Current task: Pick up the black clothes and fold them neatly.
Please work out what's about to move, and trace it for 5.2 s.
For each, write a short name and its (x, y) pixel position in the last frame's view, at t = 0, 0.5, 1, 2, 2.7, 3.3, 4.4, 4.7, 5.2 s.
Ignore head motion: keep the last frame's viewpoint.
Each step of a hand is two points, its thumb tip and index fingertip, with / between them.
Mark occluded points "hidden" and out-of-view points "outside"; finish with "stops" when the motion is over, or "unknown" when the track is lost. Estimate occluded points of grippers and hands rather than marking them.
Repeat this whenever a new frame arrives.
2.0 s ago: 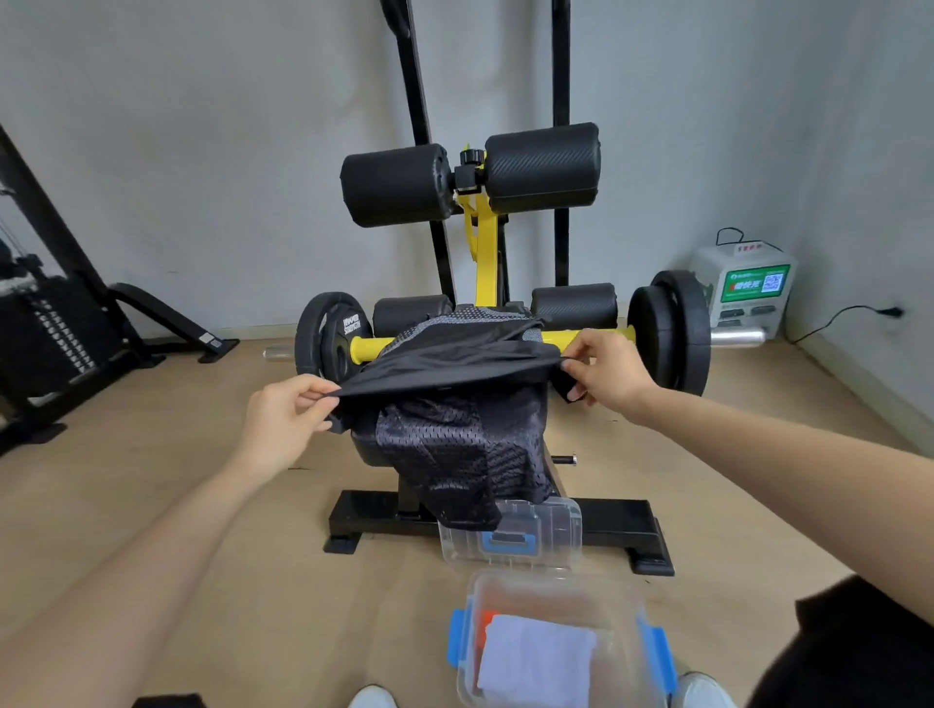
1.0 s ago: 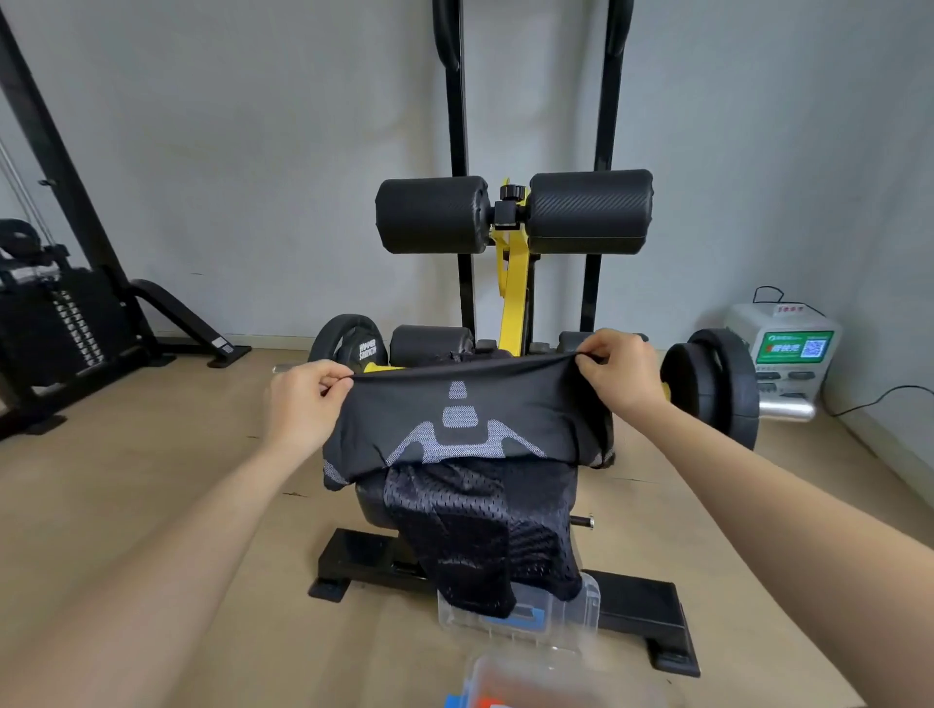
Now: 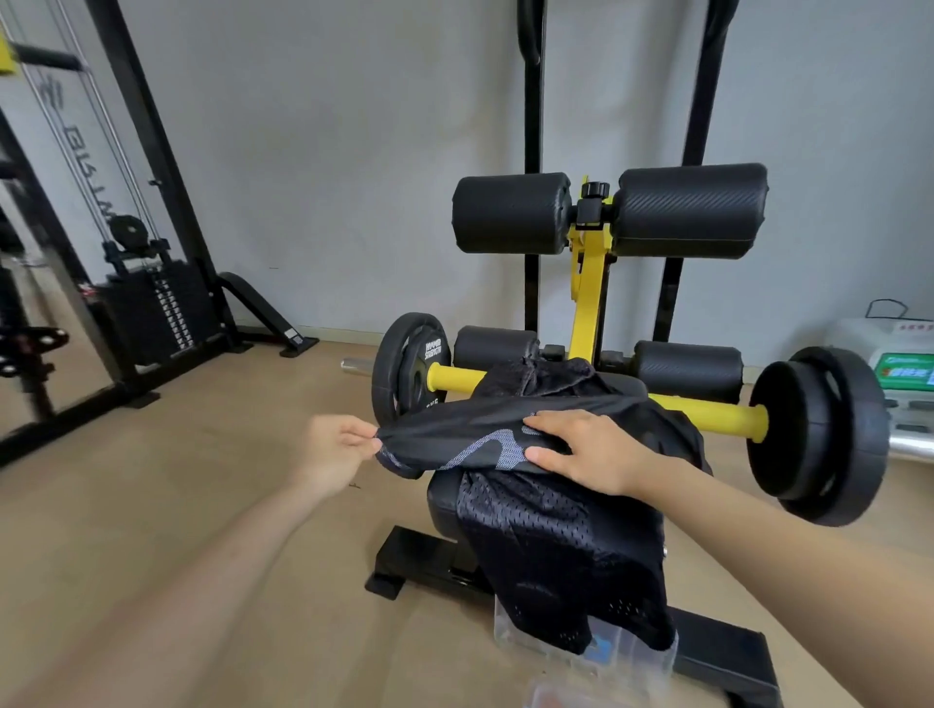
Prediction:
black garment with gray pattern: (528, 428) (541, 435) (553, 425) (559, 427) (576, 429) (575, 441) (524, 437) (522, 438) (534, 444)
left hand: (372, 443)/(375, 437) (474, 430)/(483, 411) (605, 468)/(611, 439) (596, 462)/(603, 451) (655, 511)/(666, 445) (546, 468)/(538, 437) (501, 477)/(511, 440) (483, 426)/(459, 448) (533, 457)/(514, 415)
right hand: (530, 448)/(526, 414) (592, 431)/(592, 414) (690, 480)/(706, 472) (691, 463)/(692, 482) (760, 387)/(765, 387) (654, 353)/(658, 353) (549, 473)/(541, 425) (576, 454)/(567, 425) (576, 469)/(572, 437)

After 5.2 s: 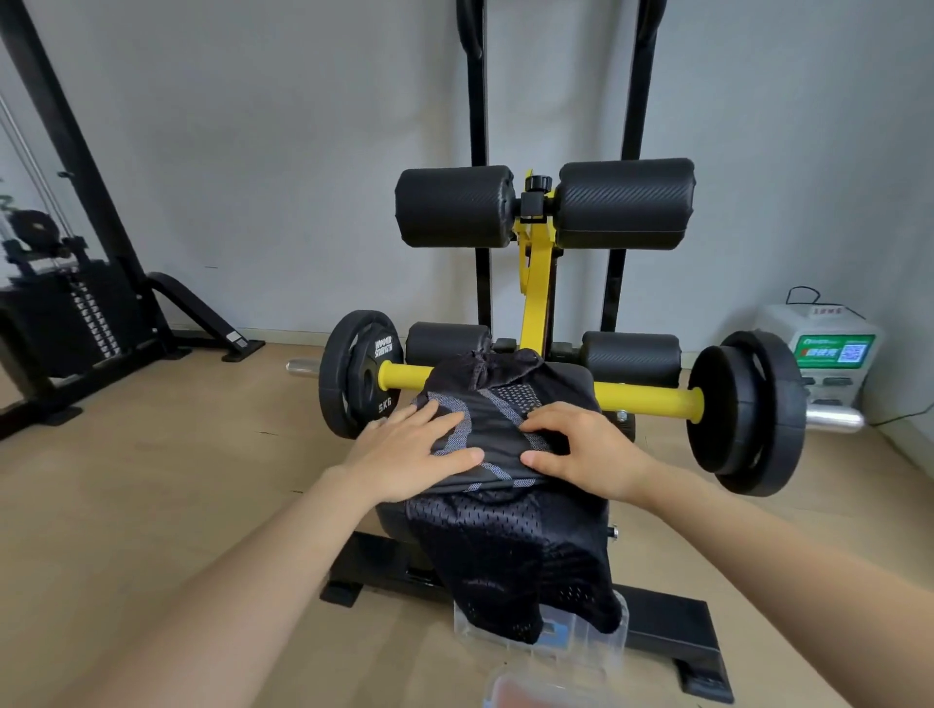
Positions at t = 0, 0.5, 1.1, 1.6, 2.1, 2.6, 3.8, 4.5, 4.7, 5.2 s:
black garment with gray pattern: (482, 438) (483, 440) (499, 398) (513, 427) (484, 441) (467, 449) (475, 484) outside outside outside
left hand: (480, 451)/(463, 409) (466, 485)/(448, 415) (488, 462)/(486, 398) (522, 527)/(533, 454) (458, 514)/(471, 468) (449, 464)/(468, 427) (471, 485)/(477, 406) outside/(529, 688) outside outside
right hand: (523, 460)/(520, 428) (529, 431)/(559, 452) (555, 388)/(558, 344) (570, 412)/(567, 352) (522, 405)/(513, 376) (506, 478)/(486, 441) (518, 470)/(508, 427) outside/(610, 691) outside outside

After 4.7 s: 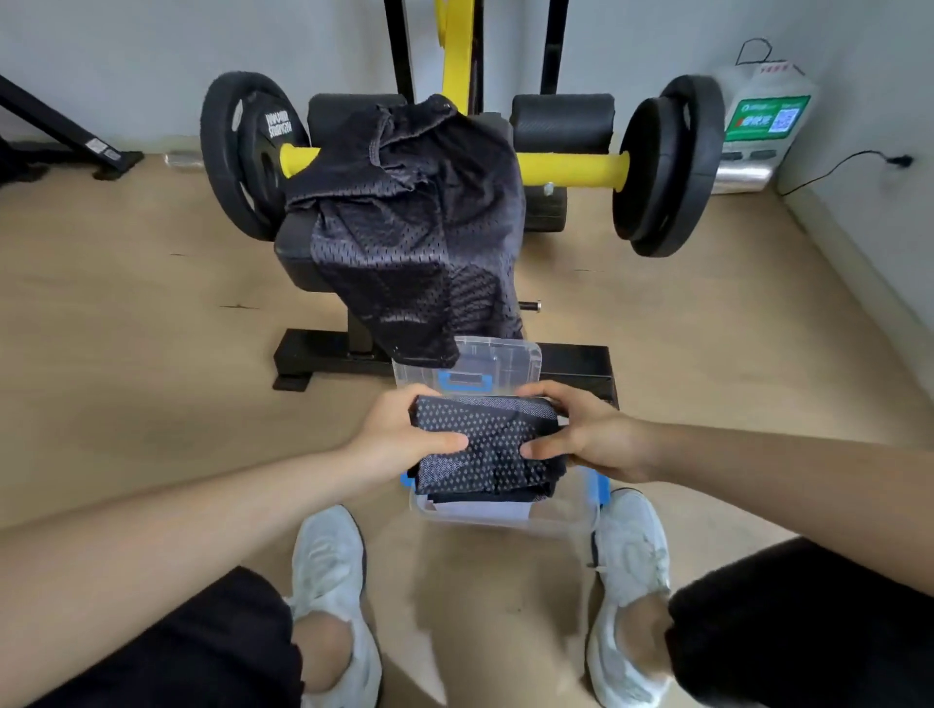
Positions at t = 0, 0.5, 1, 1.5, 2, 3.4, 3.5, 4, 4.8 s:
black garment with gray pattern: (487, 447) (498, 435) (487, 427) (447, 377) stops
black mesh tank top: (416, 226) (416, 226) (416, 226) (416, 226) (416, 226) (399, 255) (399, 260) (400, 266) (400, 257)
left hand: (464, 446)/(447, 411) (459, 470)/(452, 431) (484, 502)/(475, 490) (484, 477)/(483, 465) (453, 242)/(447, 232) (236, 128)/(241, 173) (236, 131)/(243, 169) (357, 206)/(348, 178) (265, 109)/(270, 135)
right hand: (524, 459)/(512, 407) (516, 479)/(517, 435) (505, 494)/(500, 498) (539, 453)/(531, 442) (508, 229)/(513, 229) (480, 196)/(509, 208) (459, 216)/(453, 188) (464, 225)/(496, 238) (516, 96)/(526, 105)

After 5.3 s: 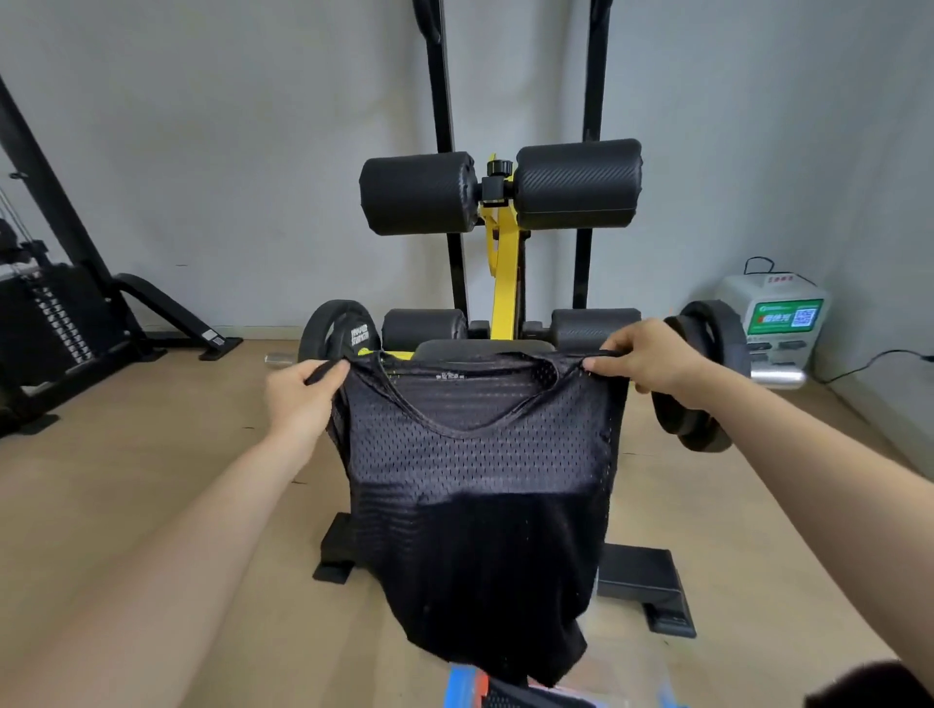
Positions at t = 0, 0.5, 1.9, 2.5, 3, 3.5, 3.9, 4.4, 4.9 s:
black mesh tank top: (479, 499) (468, 456) (471, 451) (473, 445) (481, 449) (503, 453) (497, 454) (492, 455) (484, 449)
left hand: (342, 362)/(343, 367) (371, 322)/(370, 326) (368, 389)/(386, 381) (518, 499)/(519, 476) (505, 479)/(500, 483) (517, 461)/(520, 449) (549, 518)/(555, 482) (520, 434)/(529, 430) (484, 422)/(490, 414)
right hand: (584, 364)/(602, 377) (553, 311)/(562, 315) (595, 377)/(581, 375) (554, 520)/(568, 500) (562, 523)/(576, 527) (610, 466)/(608, 458) (626, 508)/(622, 499) (648, 535)/(635, 516) (562, 549)/(572, 521)

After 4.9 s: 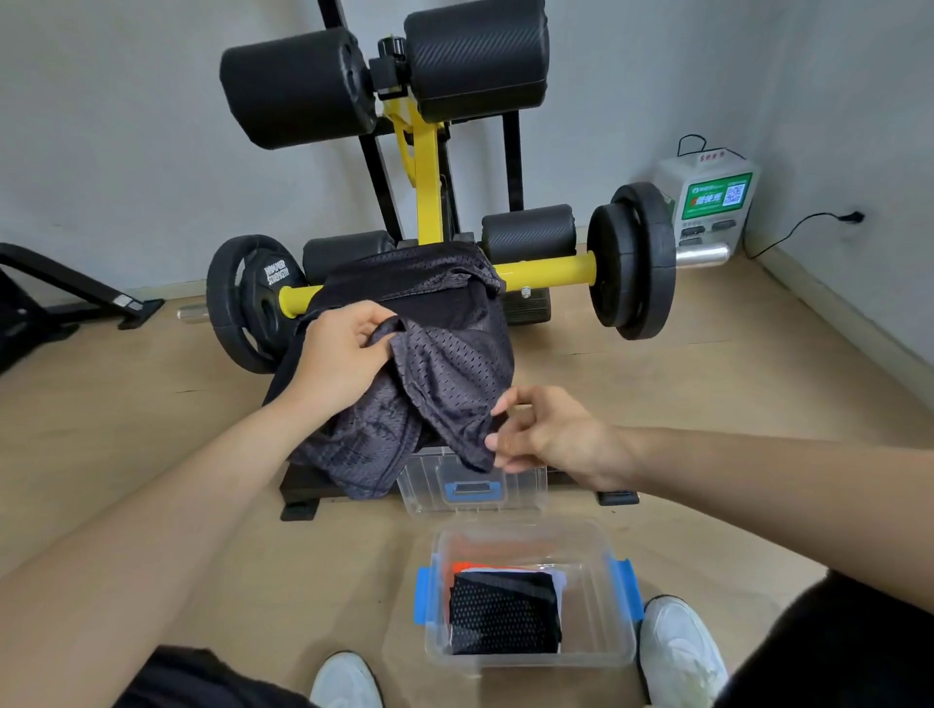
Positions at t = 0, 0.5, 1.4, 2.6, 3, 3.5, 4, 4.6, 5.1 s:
black mesh tank top: (401, 365) (396, 365) (393, 362) (406, 343) (408, 330) (393, 335) (380, 334) (363, 342) (353, 341)
left hand: (395, 336)/(401, 327) (501, 414)/(487, 378) (504, 363)/(500, 366) (370, 301)/(374, 312) (370, 280)/(371, 280) (357, 348)/(346, 322) (331, 375)/(313, 372) (319, 377)/(304, 384) (246, 338)/(248, 346)
right hand: (487, 447)/(497, 420) (508, 359)/(500, 353) (518, 325)/(524, 326) (529, 279)/(540, 288) (531, 269)/(537, 265) (479, 277)/(476, 265) (338, 347)/(333, 329) (356, 332)/(359, 332) (381, 318)/(377, 319)

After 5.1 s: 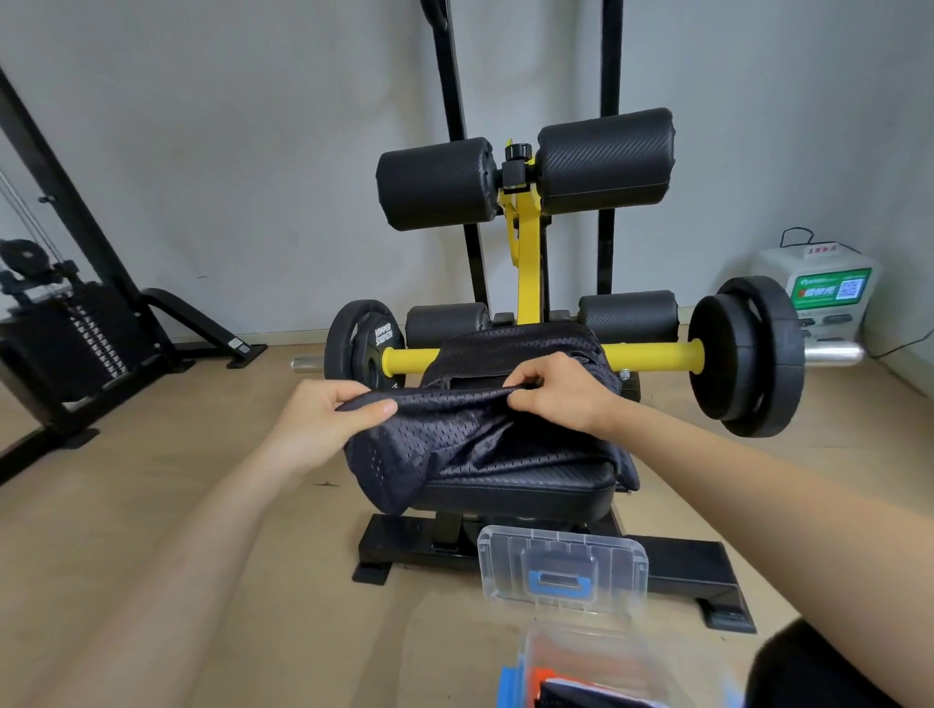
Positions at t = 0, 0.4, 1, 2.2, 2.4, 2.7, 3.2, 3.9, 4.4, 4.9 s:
black mesh tank top: (482, 416) (481, 416) (502, 408) (524, 438) (528, 424) (515, 391) (506, 386) (528, 377) (532, 412) (530, 408)
left hand: (393, 405)/(393, 412) (351, 378)/(350, 373) (439, 449)/(440, 438) (403, 489)/(404, 489) (395, 435)/(401, 434) (401, 353)/(405, 354) (411, 347)/(420, 342) (512, 401)/(509, 405) (481, 457)/(488, 442) (577, 460)/(593, 433)
right hand: (510, 396)/(504, 397) (499, 370)/(497, 369) (575, 417)/(570, 408) (671, 463)/(665, 471) (659, 404)/(650, 411) (622, 326)/(613, 330) (599, 324)/(591, 320) (606, 416)/(592, 388) (621, 444)/(608, 408) (650, 448)/(657, 431)

